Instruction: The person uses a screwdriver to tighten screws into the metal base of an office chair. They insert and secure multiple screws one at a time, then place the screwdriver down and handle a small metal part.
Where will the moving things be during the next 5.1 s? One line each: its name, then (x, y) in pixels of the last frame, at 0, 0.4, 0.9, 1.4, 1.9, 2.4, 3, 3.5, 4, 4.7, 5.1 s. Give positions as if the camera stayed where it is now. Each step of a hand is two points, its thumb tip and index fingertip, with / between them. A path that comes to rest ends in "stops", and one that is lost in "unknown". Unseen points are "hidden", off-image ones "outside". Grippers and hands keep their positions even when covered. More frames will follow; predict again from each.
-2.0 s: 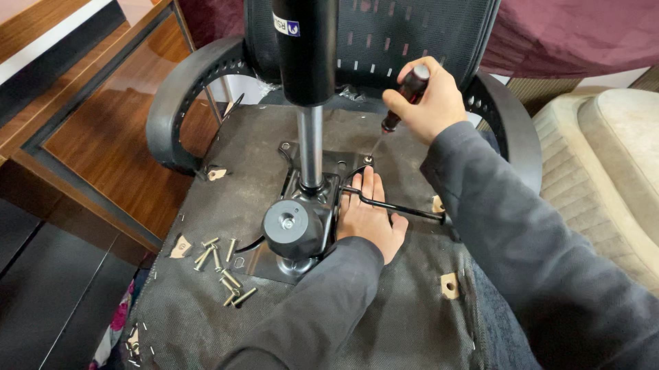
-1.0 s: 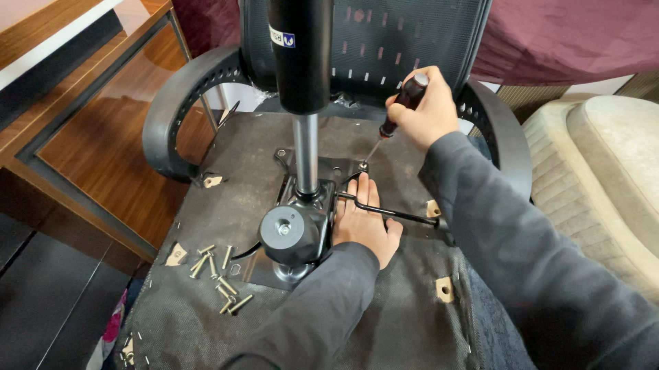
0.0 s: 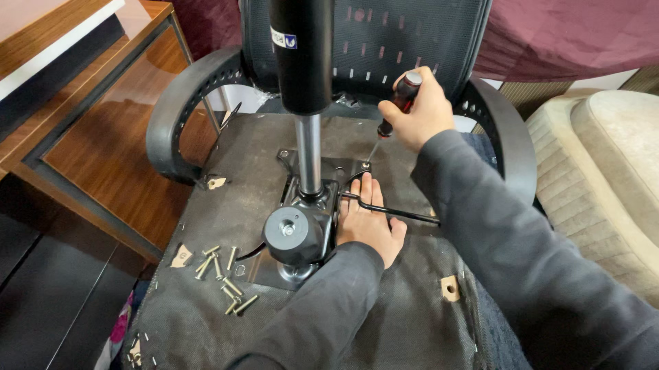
right hand: (385, 108)/(402, 90) (381, 102)/(405, 85) (387, 98)/(407, 85) (392, 105)/(416, 86) (385, 95)/(402, 84) (382, 97)/(403, 79) (382, 95)/(401, 79) (387, 98)/(404, 81) (381, 98)/(401, 81) (393, 94)/(407, 79) (391, 101)/(408, 79)

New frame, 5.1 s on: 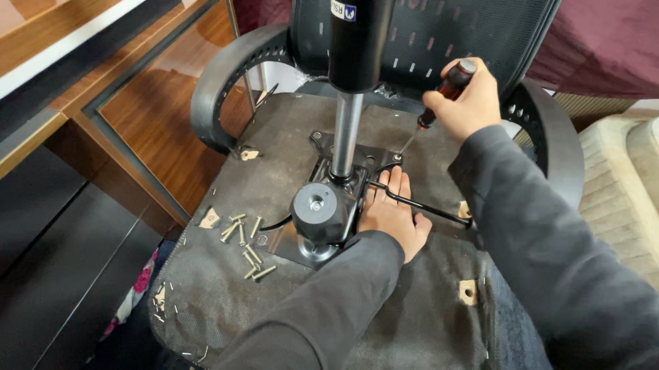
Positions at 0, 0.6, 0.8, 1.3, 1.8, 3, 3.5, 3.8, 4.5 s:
black and red screwdriver: (444, 95) (442, 96) (439, 100) (436, 96) (441, 102) (428, 97) (442, 96) (452, 101) (433, 92)
right hand: (427, 96)/(447, 74) (430, 104)/(439, 76) (427, 96)/(443, 83) (427, 104)/(436, 75) (430, 94)/(450, 76) (419, 98)/(436, 78) (435, 100)/(448, 76) (453, 83)/(480, 62) (419, 94)/(421, 89)

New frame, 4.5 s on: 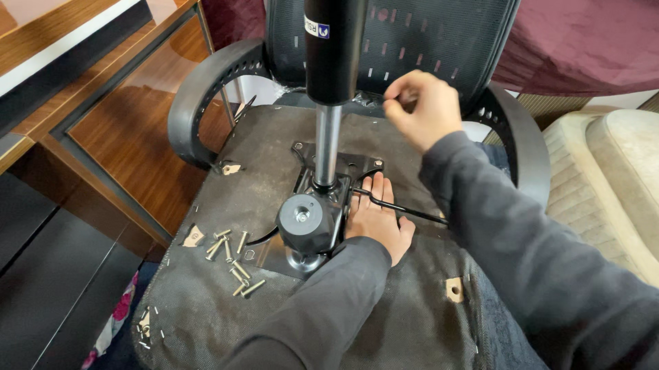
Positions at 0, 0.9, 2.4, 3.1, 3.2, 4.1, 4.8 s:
right hand: (395, 101)/(397, 97) (378, 161)/(382, 156) (376, 162)/(390, 150) (380, 152)/(384, 150) (377, 156)/(379, 153) (368, 162)/(384, 155) (383, 159)/(386, 146)

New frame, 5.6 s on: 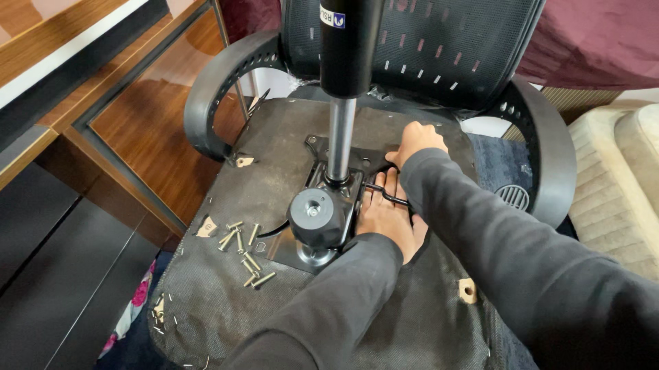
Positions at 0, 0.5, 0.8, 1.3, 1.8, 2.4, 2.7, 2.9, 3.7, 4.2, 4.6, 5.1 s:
silver screw: hidden hidden hidden hidden hidden hidden hidden (390, 251) (364, 289) stops
left hand: (417, 219)/(400, 173) (418, 218)/(403, 174) (418, 217)/(396, 171) (418, 221)/(397, 173) (420, 221)/(400, 173) (415, 230)/(403, 205) (402, 255)/(414, 233) (390, 279)/(404, 272) (305, 242)/(298, 225) (308, 243)/(300, 227) (313, 243)/(300, 225) (316, 246)/(305, 226)
right hand: (388, 158)/(403, 149) (394, 156)/(406, 141) (390, 160)/(400, 154) (388, 162)/(401, 147) (385, 156)/(395, 145) (396, 135)/(384, 131) (410, 184)/(400, 176) (398, 244)/(396, 236) (412, 224)/(408, 215) (371, 259)/(365, 247) (374, 257)/(371, 256) (377, 260)/(376, 258)

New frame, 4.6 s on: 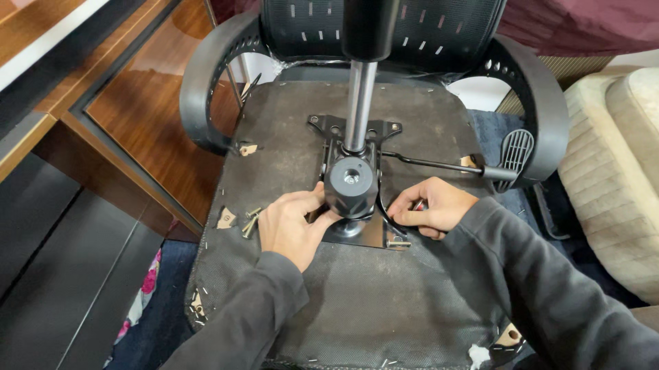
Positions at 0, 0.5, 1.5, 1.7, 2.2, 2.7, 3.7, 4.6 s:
black and red screwdriver: (418, 206) (417, 205) hidden hidden hidden hidden hidden (459, 202)
silver screw: (397, 244) (397, 244) (402, 245) (405, 246) (405, 238) (429, 220) (430, 229) hidden
silver screw: hidden hidden hidden hidden (294, 251) (310, 265) hidden hidden
left hand: (340, 209)/(324, 194) (343, 212)/(329, 195) (306, 249)/(300, 220) (308, 250)/(304, 222) (291, 265)/(282, 250) (301, 273)/(304, 261) (380, 223)/(334, 177) (355, 234)/(321, 203)
right hand: (396, 220)/(392, 221) (398, 223)/(397, 222) (410, 255)/(405, 226) (409, 254)/(406, 228) (407, 243)/(408, 233) (427, 226)/(409, 204) (418, 234)/(417, 227) (449, 223)/(430, 200)

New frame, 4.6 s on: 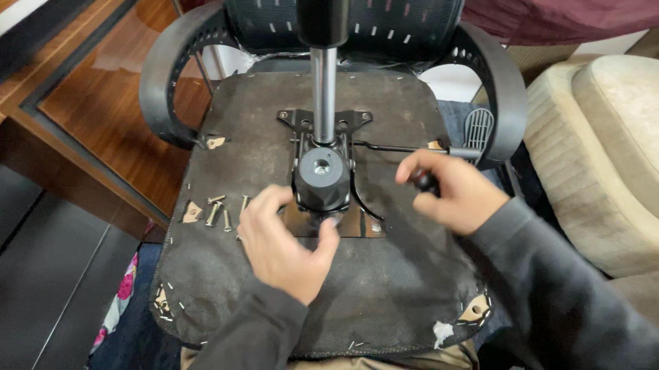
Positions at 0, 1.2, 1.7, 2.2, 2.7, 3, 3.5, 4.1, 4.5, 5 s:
black and red screwdriver: (423, 182) (451, 171) (438, 166) (442, 168) (432, 162) (432, 158) (434, 154) (416, 164) (424, 154) (423, 162)
silver screw: hidden (384, 231) (382, 226) (386, 226) (390, 222) (389, 221) (389, 218) (387, 221) (389, 222) (385, 229)
left hand: (324, 220)/(287, 190) (378, 239)/(380, 224) (381, 236)/(379, 223) (383, 231)/(379, 222) (384, 228)/(381, 219) (384, 227)/(382, 219) (384, 225)/(384, 215) (385, 227)/(383, 218) (385, 228)/(384, 219) (388, 236)/(382, 221)
right hand: (415, 203)/(396, 182) (455, 158)/(479, 126) (433, 177)/(447, 129) (437, 174)/(447, 140) (419, 179)/(420, 139) (415, 176)/(419, 140) (414, 177)/(418, 142) (406, 192)/(412, 161) (411, 181)/(407, 142) (400, 189)/(417, 156)

